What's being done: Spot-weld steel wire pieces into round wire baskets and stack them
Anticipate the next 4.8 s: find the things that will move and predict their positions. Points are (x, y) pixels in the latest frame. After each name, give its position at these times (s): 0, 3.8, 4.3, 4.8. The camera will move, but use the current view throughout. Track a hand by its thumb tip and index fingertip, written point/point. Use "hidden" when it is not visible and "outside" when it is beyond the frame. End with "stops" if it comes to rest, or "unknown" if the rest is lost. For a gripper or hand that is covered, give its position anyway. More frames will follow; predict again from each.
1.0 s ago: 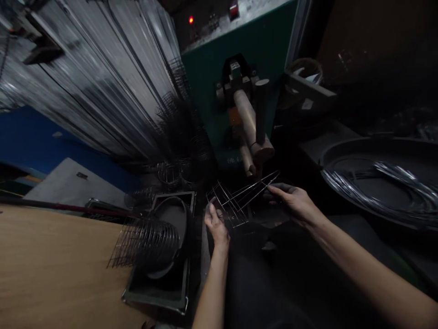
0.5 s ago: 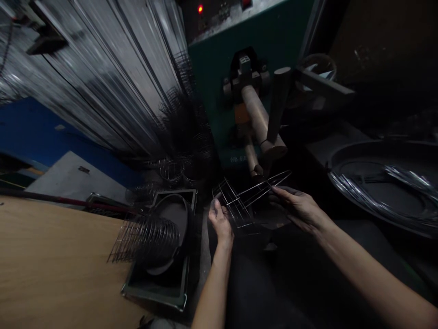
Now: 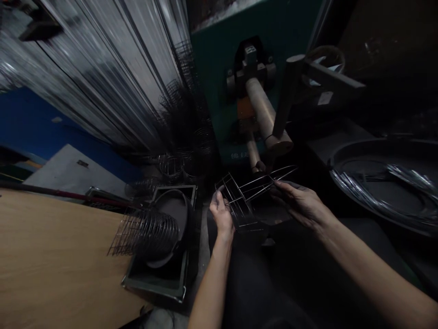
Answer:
round wire basket: hidden (276, 228) (295, 233) (304, 232)
left hand: (219, 190)/(223, 187) (231, 215)/(238, 220) (272, 230)/(267, 215) (335, 206)/(336, 195)
right hand: (273, 183)/(276, 182) (305, 246)/(305, 203) (394, 201)/(391, 196) unknown

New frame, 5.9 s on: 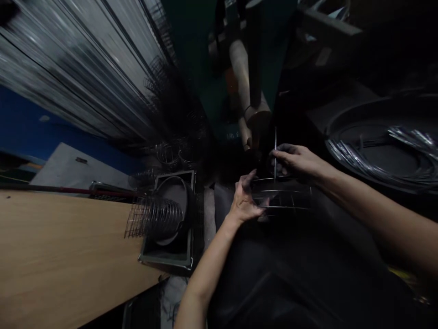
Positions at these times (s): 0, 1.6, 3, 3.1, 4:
round wire basket: (279, 198) (259, 169) (272, 171) (272, 171) (256, 169)
curved steel wire: (275, 152) (259, 136) (270, 156) (270, 156) hidden
curved steel wire: hidden hidden (366, 155) (356, 138) (260, 142)
left hand: (270, 201)/(253, 172) (252, 165)/(240, 145) (403, 110)/(413, 125) unknown
right hand: (265, 155)/(271, 156) (249, 131)/(248, 133) (363, 191)/(358, 196) (347, 189)/(340, 188) (249, 124)/(259, 133)

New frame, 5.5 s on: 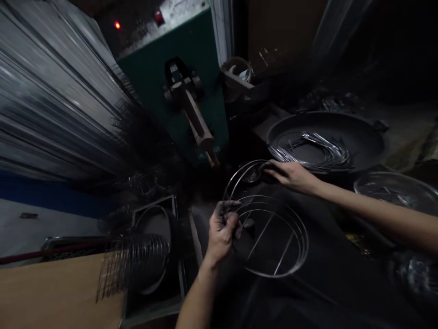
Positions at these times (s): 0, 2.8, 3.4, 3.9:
round wire basket: (270, 235) (221, 177) (224, 176) (217, 178)
left hand: (236, 206)/(238, 198) (218, 180)/(199, 163) (215, 180)/(200, 163) (209, 181)/(191, 169)

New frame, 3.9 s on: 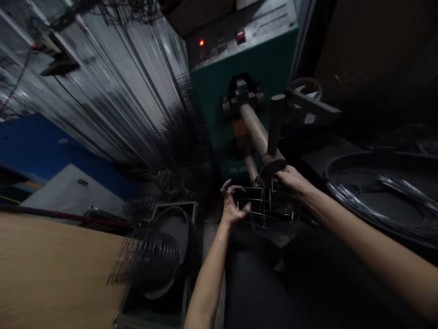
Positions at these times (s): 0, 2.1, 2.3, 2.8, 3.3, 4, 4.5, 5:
round wire basket: (264, 204) outside outside outside (326, 323) (332, 325) outside (328, 316)
left hand: (251, 204)/(234, 184) (309, 243)/(298, 239) (285, 238)/(289, 238) (268, 229)/(267, 222) (269, 223)/(272, 216) (273, 225)/(277, 218) (262, 204)/(264, 200) (254, 194)/(259, 188)
right hand: (261, 165)/(271, 168) outside/(408, 290) (361, 256)/(350, 256) (336, 246)/(317, 232) (319, 233)/(304, 217) (313, 235)/(299, 219) (305, 212)/(285, 192) (299, 198)/(279, 183)

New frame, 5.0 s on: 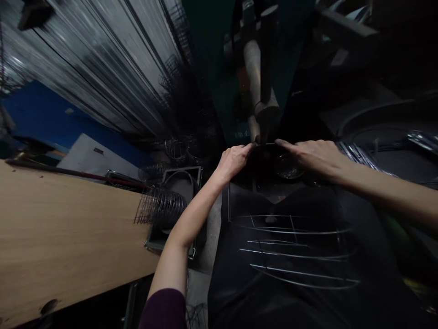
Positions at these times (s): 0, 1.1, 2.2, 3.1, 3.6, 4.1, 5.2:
round wire basket: (294, 239) (289, 219) (297, 239) (264, 189) (252, 169) (239, 169) (240, 167)
left hand: (248, 152)/(255, 146) (250, 146)/(249, 152) (220, 176)/(227, 170) unknown
right hand: (293, 153)/(276, 140) (280, 145)/(276, 145) (337, 160)/(323, 162) unknown

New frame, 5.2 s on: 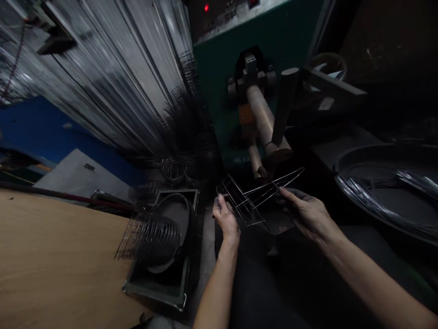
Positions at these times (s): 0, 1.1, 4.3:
round wire basket: (246, 201) (241, 197) (250, 209)
left hand: (219, 194)/(226, 199) (215, 187)/(221, 189) (225, 202)/(230, 207)
right hand: (276, 188)/(279, 190) (285, 184)/(287, 188) unknown

